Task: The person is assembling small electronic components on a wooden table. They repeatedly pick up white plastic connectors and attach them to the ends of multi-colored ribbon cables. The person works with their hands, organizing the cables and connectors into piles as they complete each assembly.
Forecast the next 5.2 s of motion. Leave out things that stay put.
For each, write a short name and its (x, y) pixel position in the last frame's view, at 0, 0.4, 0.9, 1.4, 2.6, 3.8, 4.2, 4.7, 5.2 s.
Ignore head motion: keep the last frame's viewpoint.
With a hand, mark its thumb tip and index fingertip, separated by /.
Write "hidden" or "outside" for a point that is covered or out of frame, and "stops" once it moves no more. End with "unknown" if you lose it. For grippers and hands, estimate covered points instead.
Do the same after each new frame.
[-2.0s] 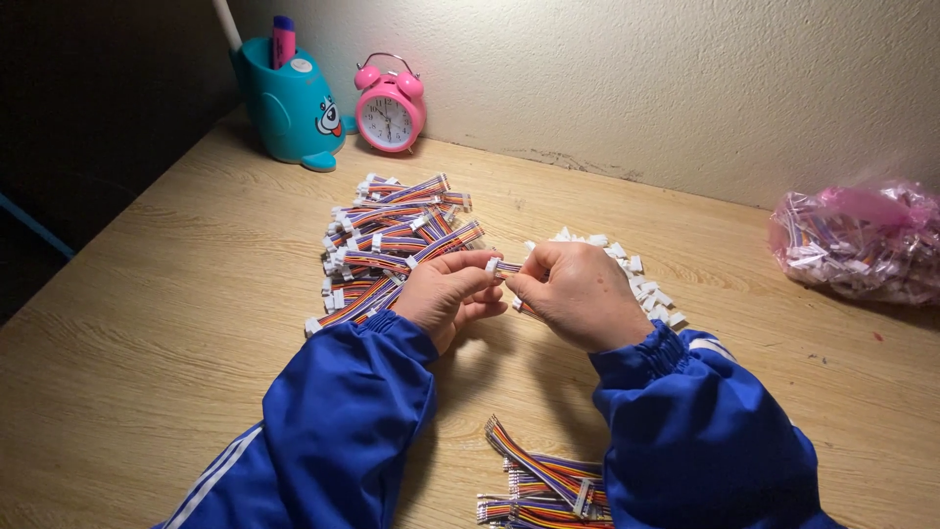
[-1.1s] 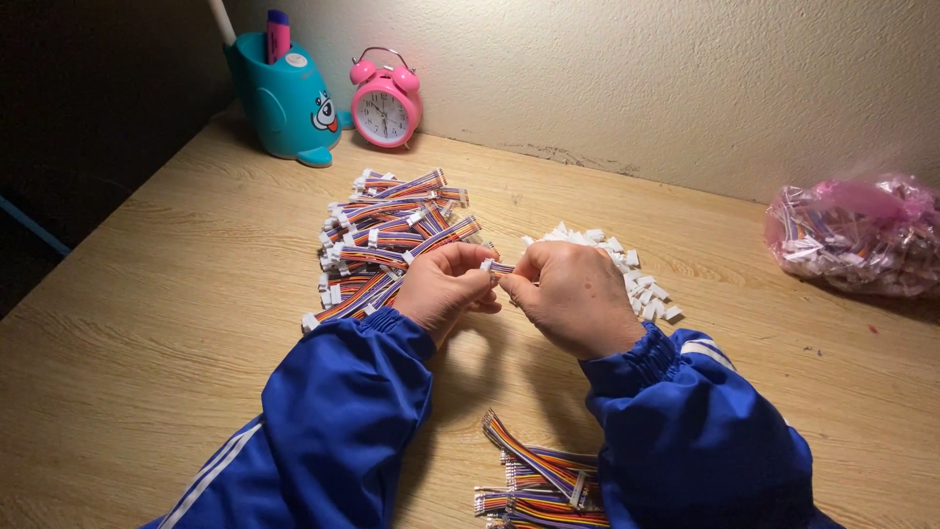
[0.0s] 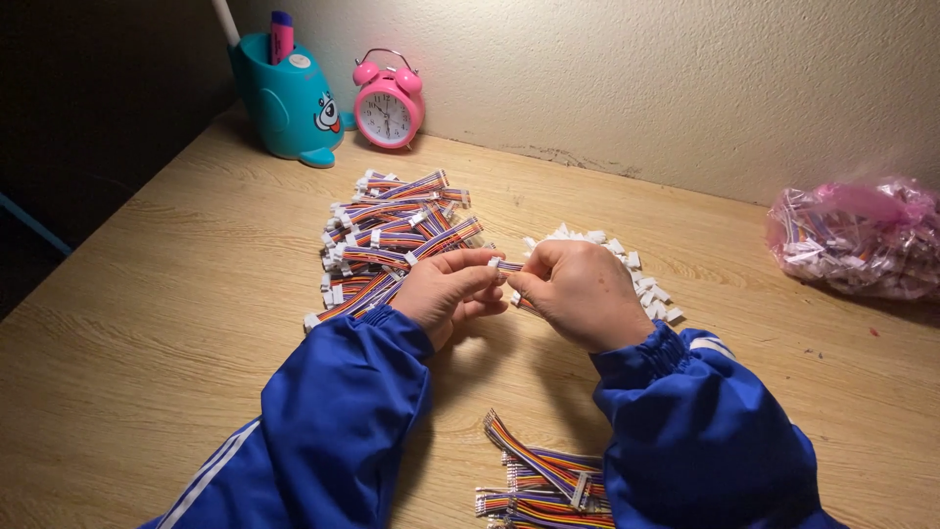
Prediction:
left hand: (495, 277)/(499, 258) (493, 271)/(500, 255) (491, 271)/(500, 257) (491, 271)/(500, 255) (501, 273)/(494, 249) (484, 258)/(491, 243) (482, 258)/(490, 246) (489, 266)/(494, 249) (492, 269)/(496, 249)

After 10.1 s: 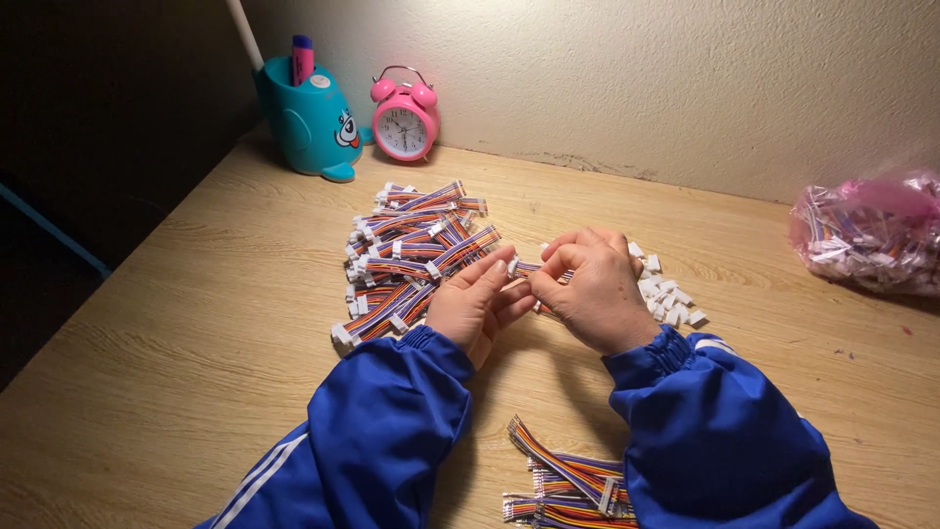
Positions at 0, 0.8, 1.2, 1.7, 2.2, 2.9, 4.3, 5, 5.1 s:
left hand: (506, 262)/(512, 247) (506, 268)/(507, 255) (508, 267)/(509, 255) (508, 265)/(509, 253) (520, 275)/(511, 254) (521, 279)/(507, 253) (501, 265)/(505, 246) stops

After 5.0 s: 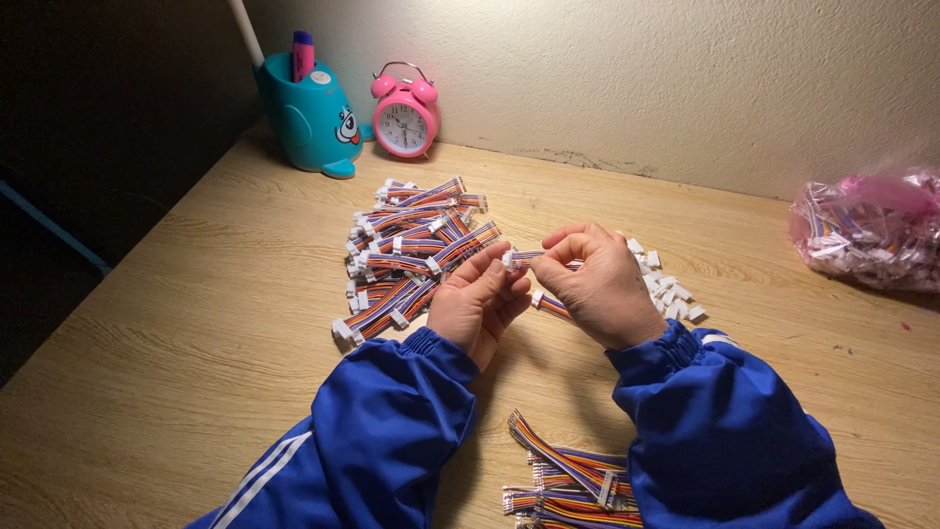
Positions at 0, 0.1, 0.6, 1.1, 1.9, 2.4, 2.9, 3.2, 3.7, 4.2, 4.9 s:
left hand: (499, 260)/(506, 245) (500, 260)/(506, 245) (507, 260)/(510, 244) (515, 271)/(507, 249) (511, 272)/(507, 257) (513, 267)/(508, 252) (508, 265)/(512, 249) (508, 267)/(510, 252) (507, 266)/(509, 252) (511, 269)/(511, 252) (513, 271)/(515, 258)

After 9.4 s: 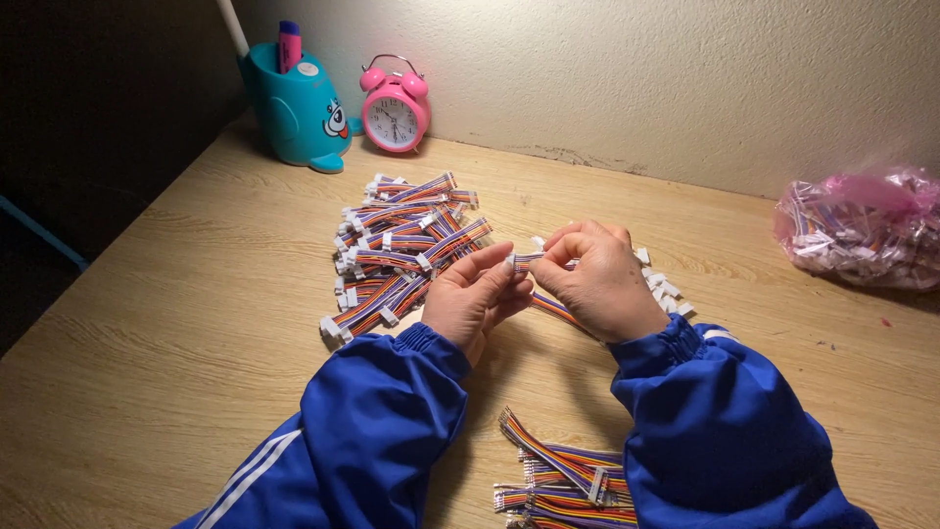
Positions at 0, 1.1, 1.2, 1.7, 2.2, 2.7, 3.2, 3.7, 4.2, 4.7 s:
left hand: (511, 265)/(509, 247) (511, 262)/(502, 242) (511, 262)/(502, 243) (503, 263)/(495, 244) (504, 264)/(501, 243) (508, 265)/(506, 246) (508, 266)/(506, 247) (512, 268)/(507, 247) (517, 272)/(511, 252) (519, 282)/(510, 257)

